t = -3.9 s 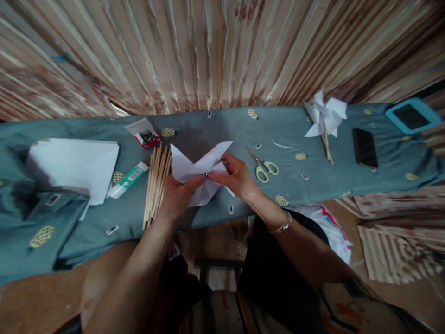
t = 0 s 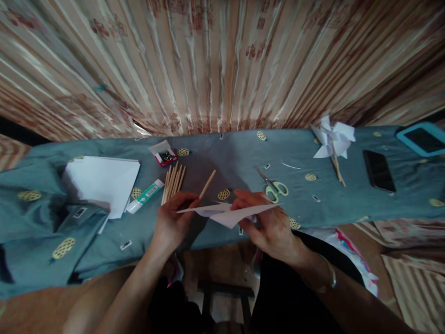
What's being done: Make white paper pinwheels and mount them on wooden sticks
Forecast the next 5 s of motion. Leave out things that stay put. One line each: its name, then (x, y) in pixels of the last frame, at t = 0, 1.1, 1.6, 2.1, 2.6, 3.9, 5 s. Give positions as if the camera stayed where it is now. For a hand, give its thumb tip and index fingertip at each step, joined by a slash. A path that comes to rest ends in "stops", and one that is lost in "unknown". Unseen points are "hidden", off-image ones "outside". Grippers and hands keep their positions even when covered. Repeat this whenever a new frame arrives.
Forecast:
white paper pinwheel: (228, 214) (260, 206) (262, 211) (259, 210) (260, 209) (236, 183) (244, 204)
wooden stick: (200, 197) (232, 200) (232, 203) (230, 206) (229, 208) (214, 202) (223, 191)
left hand: (200, 201)/(200, 201) (228, 213)/(222, 212) (231, 215)/(224, 215) (227, 213)/(222, 213) (224, 215)/(220, 218) (213, 204)/(215, 205) (213, 207)/(213, 209)
right hand: (238, 214)/(234, 193) (267, 204)/(265, 181) (263, 209)/(271, 178) (261, 208)/(270, 176) (261, 206)/(267, 177) (238, 187)/(240, 182) (260, 202)/(245, 192)

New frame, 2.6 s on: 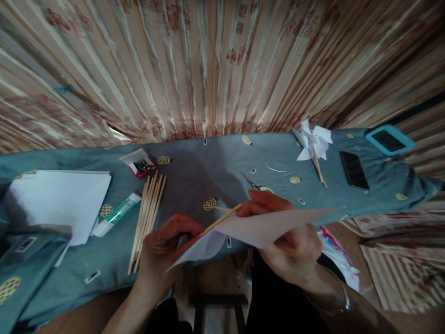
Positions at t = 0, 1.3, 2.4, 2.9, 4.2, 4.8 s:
white paper pinwheel: (243, 230) (220, 195) (226, 226) (230, 229) (230, 238) (231, 236)
wooden stick: (213, 225) (198, 218) (207, 206) (213, 207) (209, 215) (209, 216)
left hand: (207, 235)/(203, 238) (196, 220)/(199, 221) (195, 225)/(195, 227) (199, 227)/(199, 224) (202, 226)/(199, 229) (201, 225)/(200, 229)
right hand: (246, 224)/(249, 195) (223, 200)/(225, 193) (244, 221)/(227, 212) (242, 234)/(232, 214) (239, 240)/(226, 214) (242, 236)/(227, 214)

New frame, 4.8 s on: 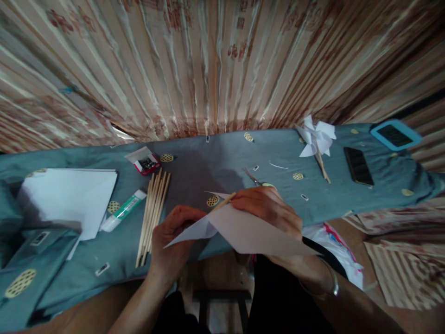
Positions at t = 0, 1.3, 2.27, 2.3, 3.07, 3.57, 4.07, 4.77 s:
white paper pinwheel: (235, 228) (238, 221) (238, 222) (238, 222) (235, 224) (234, 227) (238, 232) (249, 221)
wooden stick: (213, 211) (223, 203) (223, 203) (223, 203) (214, 218) (206, 229) (207, 225) (218, 235)
left hand: (205, 220)/(204, 223) (204, 227)/(209, 232) stops
right hand: (246, 228)/(231, 208) (246, 215)/(232, 205) (243, 219)/(233, 207) (244, 218)/(234, 207) (242, 220)/(230, 209) (241, 220)/(233, 211) (245, 229)/(234, 218) (259, 213)/(247, 205)

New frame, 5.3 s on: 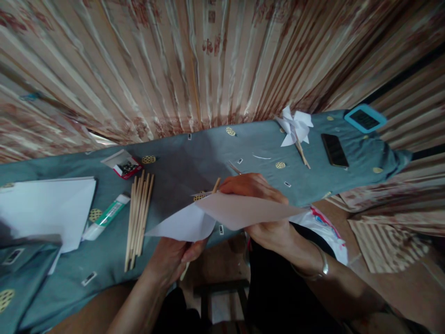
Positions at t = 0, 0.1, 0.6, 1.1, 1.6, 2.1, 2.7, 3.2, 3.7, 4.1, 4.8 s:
white paper pinwheel: (222, 212) (222, 211) (223, 212) (220, 218) (216, 204) (213, 190) (217, 197) (201, 218) (196, 218) (198, 225) (198, 226)
wooden stick: (200, 230) (199, 230) (197, 233) (197, 234) (187, 241) (192, 238) (199, 256) (193, 296) (184, 296) (186, 300) (191, 291)
left hand: (206, 217)/(198, 240) (206, 217)/(196, 241) (205, 219)/(198, 239) (201, 225)/(198, 229) (202, 219)/(198, 236) (204, 217)/(204, 230) (213, 230)/(212, 237) (205, 267)/(207, 257) (193, 265)/(199, 266) (195, 273)/(202, 261) (198, 266)/(204, 256)
right hand: (234, 201)/(220, 197) (234, 201)/(220, 196) (230, 204)/(220, 200) (234, 206)/(218, 206) (227, 205)/(218, 202) (217, 195)/(218, 191) (221, 204)/(221, 194) (204, 225)/(205, 212) (199, 222)/(200, 216) (201, 225)/(202, 221) (204, 224)/(206, 225)

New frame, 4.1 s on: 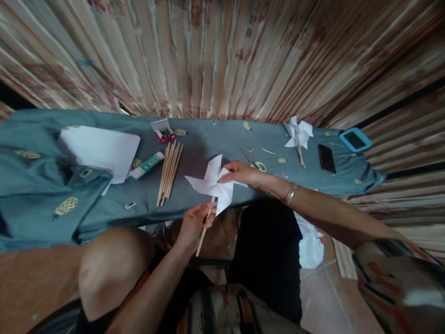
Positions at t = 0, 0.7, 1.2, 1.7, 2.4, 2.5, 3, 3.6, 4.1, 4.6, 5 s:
right hand: (218, 184)/(220, 180) (217, 188)/(218, 190) stops

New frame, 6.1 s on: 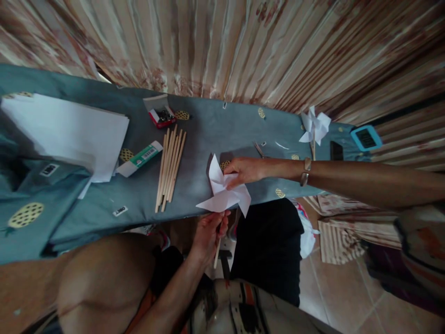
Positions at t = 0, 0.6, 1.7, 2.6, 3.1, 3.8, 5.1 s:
white paper pinwheel: (225, 189) (233, 171) (230, 111) (245, 122) (241, 121) stops
wooden stick: (220, 232) (228, 221) (231, 155) (233, 160) (232, 159) (233, 162) (232, 159)
left hand: (230, 213)/(231, 215) (239, 203)/(236, 204) (237, 160)/(232, 154) (238, 166)/(234, 161) stops
right hand: (227, 189)/(231, 187) (277, 155)/(275, 143) (223, 169)/(220, 173) (266, 137)/(261, 135) (261, 143)/(251, 148) (294, 139)/(285, 138) (248, 158)/(242, 171)

